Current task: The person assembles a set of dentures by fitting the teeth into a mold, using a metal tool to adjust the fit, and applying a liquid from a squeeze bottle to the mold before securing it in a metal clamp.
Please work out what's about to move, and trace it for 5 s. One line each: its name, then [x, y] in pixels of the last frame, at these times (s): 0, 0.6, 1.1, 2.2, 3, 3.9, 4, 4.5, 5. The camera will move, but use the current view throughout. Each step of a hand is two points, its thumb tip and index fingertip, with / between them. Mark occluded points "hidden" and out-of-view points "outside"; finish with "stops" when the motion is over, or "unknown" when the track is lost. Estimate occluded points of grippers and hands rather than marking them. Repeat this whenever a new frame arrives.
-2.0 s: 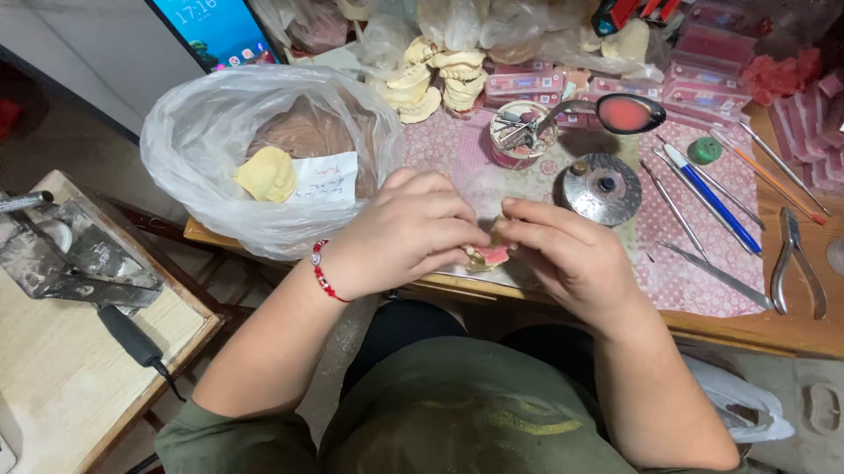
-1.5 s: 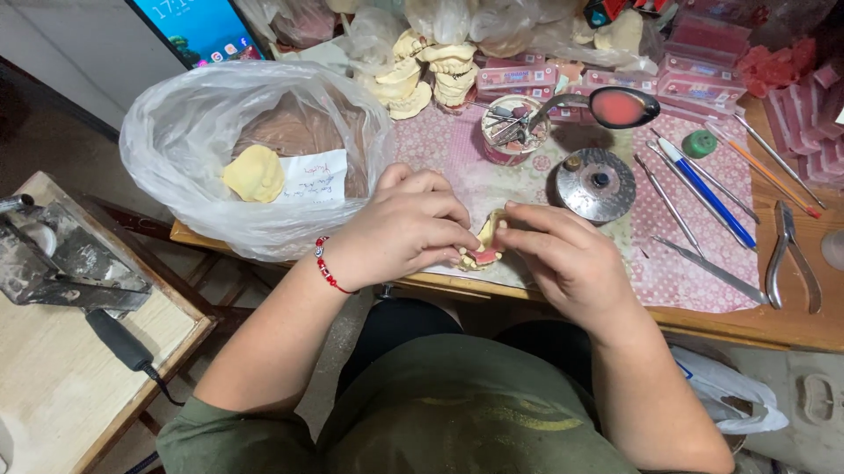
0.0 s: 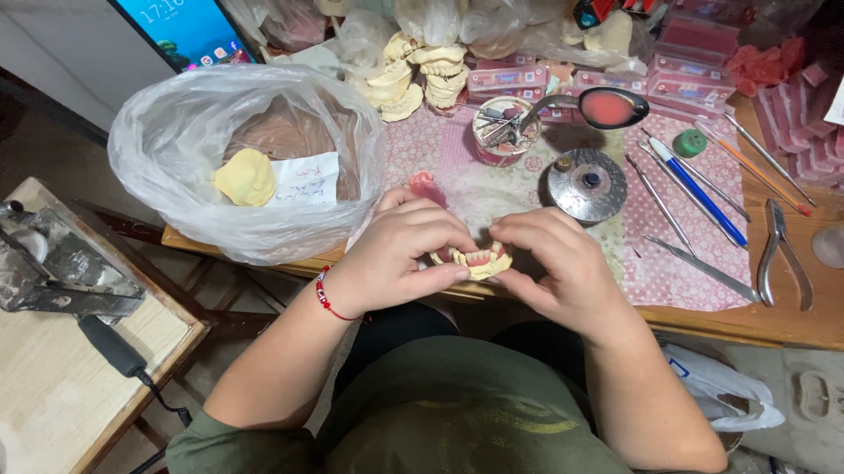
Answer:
yellow horseshoe-shaped dental cast: [480, 267] [492, 275] [489, 273] [489, 273] [490, 270] [489, 257] [475, 234] [387, 205] [477, 258]
pink lower partial denture: [477, 257] [489, 262] [489, 260] [490, 261] [490, 258] [491, 246] [473, 222] [386, 195] [478, 273]
left hand: [473, 275]/[470, 257] [496, 302]/[484, 255] [496, 296]/[483, 258] [497, 293]/[485, 263] [497, 291]/[486, 259] [499, 281]/[484, 249] [480, 258]/[463, 234] [397, 225]/[361, 203] [448, 274]/[454, 273]
right hand: [488, 270]/[491, 234] [505, 287]/[509, 243] [505, 281]/[510, 243] [506, 279]/[509, 243] [507, 277]/[510, 241] [509, 263]/[514, 219] [519, 246]/[540, 198] [376, 394]/[366, 356] [473, 292]/[515, 202]

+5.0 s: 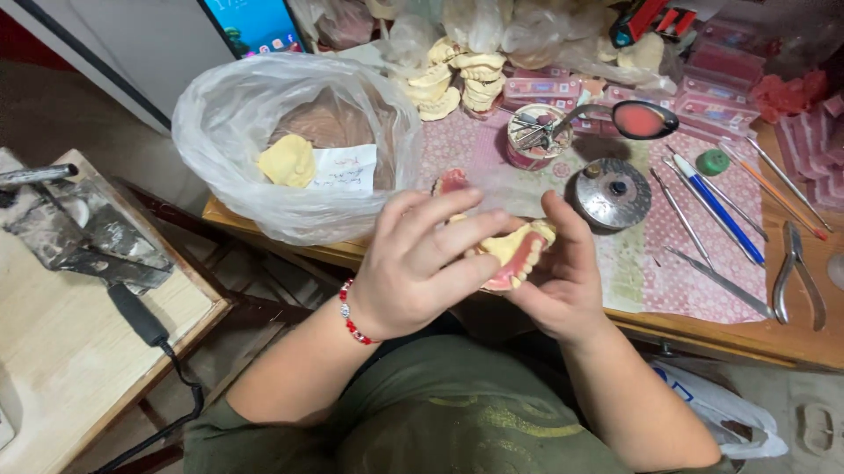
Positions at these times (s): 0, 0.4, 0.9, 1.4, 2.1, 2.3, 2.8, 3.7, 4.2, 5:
yellow horseshoe-shaped dental cast: [514, 250] [529, 250] [534, 247] [533, 239] [529, 242] [528, 238] [544, 240] [552, 233] [551, 233] [533, 226]
pink lower partial denture: [514, 265] [525, 272] [530, 269] [532, 257] [522, 264] [520, 256] [536, 238] [541, 232] [539, 232] [489, 191]
left hand: [491, 260]/[496, 260] [494, 248]/[501, 213] [499, 247]/[501, 208] [499, 249]/[510, 221] [494, 245]/[495, 218] [498, 264]/[487, 200] [532, 278]/[523, 234] [517, 250]/[526, 234] [517, 247]/[526, 232] [467, 206]/[478, 206]
right hand: [504, 286]/[551, 202] [529, 289]/[583, 217] [529, 283]/[596, 209] [525, 274]/[578, 189] [528, 281]/[580, 208] [518, 282]/[578, 200] [532, 273]/[563, 203] [525, 266]/[563, 197] [525, 265]/[560, 198] [533, 259]/[582, 177]

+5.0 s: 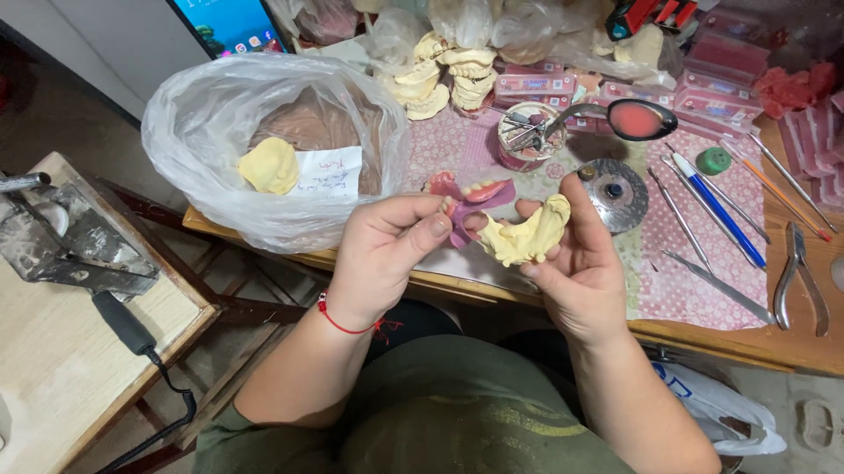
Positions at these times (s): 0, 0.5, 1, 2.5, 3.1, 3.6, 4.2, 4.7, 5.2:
yellow horseshoe-shaped dental cast: [524, 237] [530, 240] [538, 248] [519, 245] [497, 235] stops
pink lower partial denture: [475, 204] [473, 212] [422, 189] [427, 200] [418, 214] [432, 218] [457, 226] [455, 227] [452, 251]
flat metal scalpel: [723, 288] [723, 288] [723, 288] [723, 288] [723, 288] [697, 273] [689, 289] [691, 296] [723, 317]
left hand: [452, 220]/[464, 220] [450, 232]/[455, 228] [408, 223]/[409, 204] [416, 229]/[414, 218] [411, 251]/[392, 237] [429, 257]/[414, 181] [452, 258]/[465, 201] [443, 268]/[444, 189] [449, 297]/[454, 210]
right hand: [524, 270]/[575, 184] [528, 275]/[591, 191] [539, 283]/[610, 199] [518, 276]/[563, 204] [497, 262]/[545, 206] [717, 286]/[721, 277] [726, 324]/[712, 301] [728, 328]/[717, 312] [729, 328]/[730, 310]

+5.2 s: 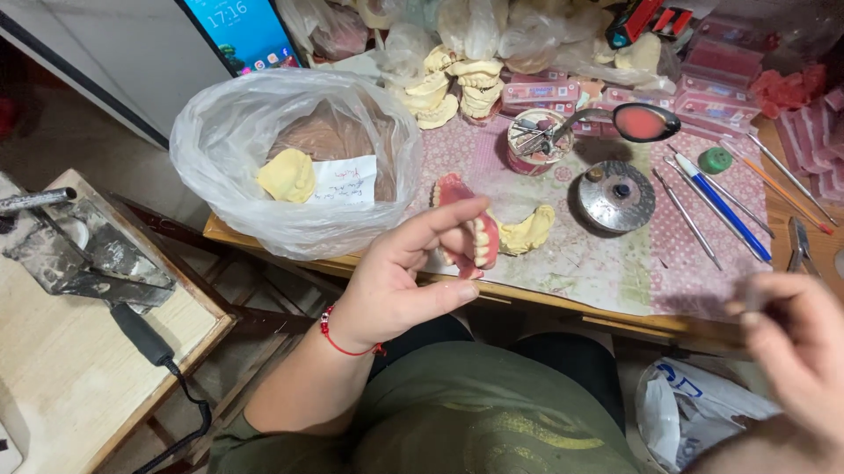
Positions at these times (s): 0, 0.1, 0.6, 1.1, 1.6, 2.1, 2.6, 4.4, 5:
pink lower partial denture: [480, 245] [484, 249] [479, 261] [489, 265] [489, 262] [492, 266] [490, 261] [538, 200] [544, 227]
flat metal scalpel: [738, 307] [663, 313] [496, 295] [498, 291] [494, 296] [493, 297] [494, 291] hidden [727, 235]
left hand: [478, 290]/[480, 206] [477, 293]/[487, 211] [468, 303]/[486, 226] [478, 311]/[462, 279] [476, 303]/[454, 288] [476, 306]/[457, 289] [484, 301]/[463, 290] [520, 225]/[515, 217] [533, 250]/[525, 249]
right hand: [746, 316]/[745, 299] [672, 336]/[655, 298] [518, 299]/[513, 312] [519, 294]/[519, 314] [516, 301]/[518, 323] [511, 303]/[517, 321] [509, 299]/[520, 316] [815, 369]/[812, 395] [726, 262]/[719, 239]

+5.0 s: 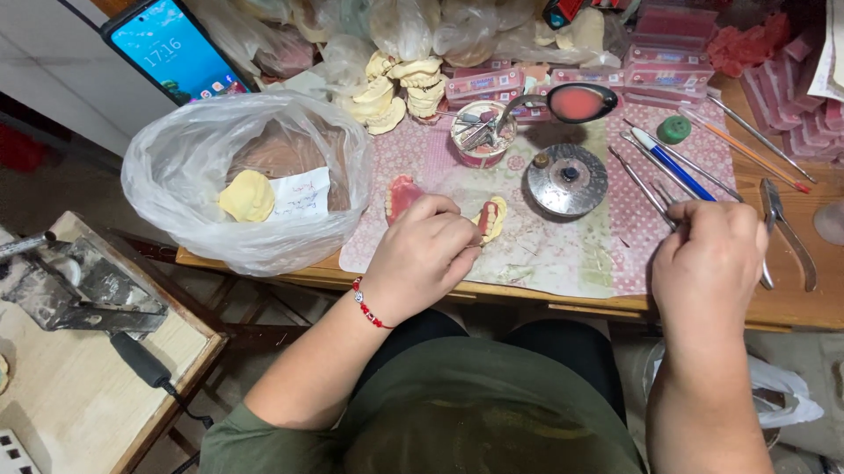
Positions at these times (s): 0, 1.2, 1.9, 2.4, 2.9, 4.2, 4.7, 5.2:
yellow horseshoe-shaped dental cast: [491, 221] [499, 306] [517, 333] [513, 321] [518, 286] [524, 272] [526, 274] [553, 275]
pink lower partial denture: [485, 220] [496, 295] [501, 320] [503, 315] [514, 295] [527, 279] [527, 277] [545, 272]
flat metal scalpel: [673, 208] [681, 231] stops
left hand: [478, 244]/[469, 244] [503, 329]/[485, 299] [486, 358]/[496, 315] [488, 348]/[492, 313] [496, 326]/[493, 296] [499, 309]/[471, 261] [504, 315]/[470, 264] [502, 305]/[511, 269]
right hand: [689, 234]/[679, 211] [507, 317]/[518, 278] [506, 361]/[532, 312] [509, 344]/[533, 310] [515, 324]/[555, 254] [534, 298]/[549, 220] [535, 299]/[538, 222] [554, 296]/[553, 227]

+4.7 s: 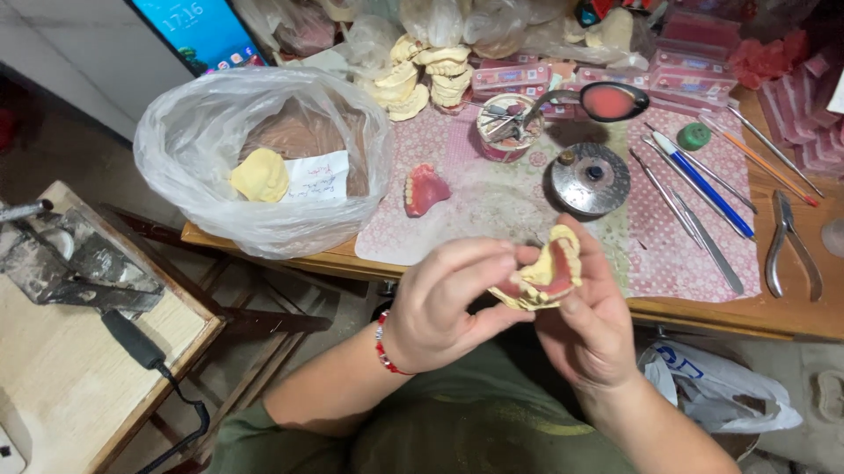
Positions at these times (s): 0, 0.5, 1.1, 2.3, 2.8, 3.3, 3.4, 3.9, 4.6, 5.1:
yellow horseshoe-shaped dental cast: [542, 274] [557, 276] [542, 277] [409, 215] [304, 190] [273, 167] [261, 166] [263, 172] [310, 355] hidden
pink lower partial denture: [551, 276] [573, 273] [540, 271] hidden [493, 200] stops
translucent plastic bag: [262, 161] [262, 161] [262, 161] [262, 161] [257, 179] [252, 167] [233, 161] [223, 170] [232, 334] [212, 394]
left hand: [532, 313]/[507, 260] [526, 304]/[540, 267] [505, 296]/[520, 277] [206, 190]/[204, 180] [213, 239]/[198, 155] [179, 212]/[206, 199] [146, 208]/[156, 164] [115, 241]/[151, 228] [44, 370]/[96, 404] [193, 419]/[274, 342]
right hand: [562, 299]/[564, 222] [578, 297]/[575, 228] [551, 298]/[553, 223] [413, 254]/[433, 160] [317, 200]/[300, 137] [311, 161]/[301, 138] [279, 185]/[310, 158] [342, 146]/[354, 157] [378, 229]/[401, 239] [276, 425]/[284, 415]

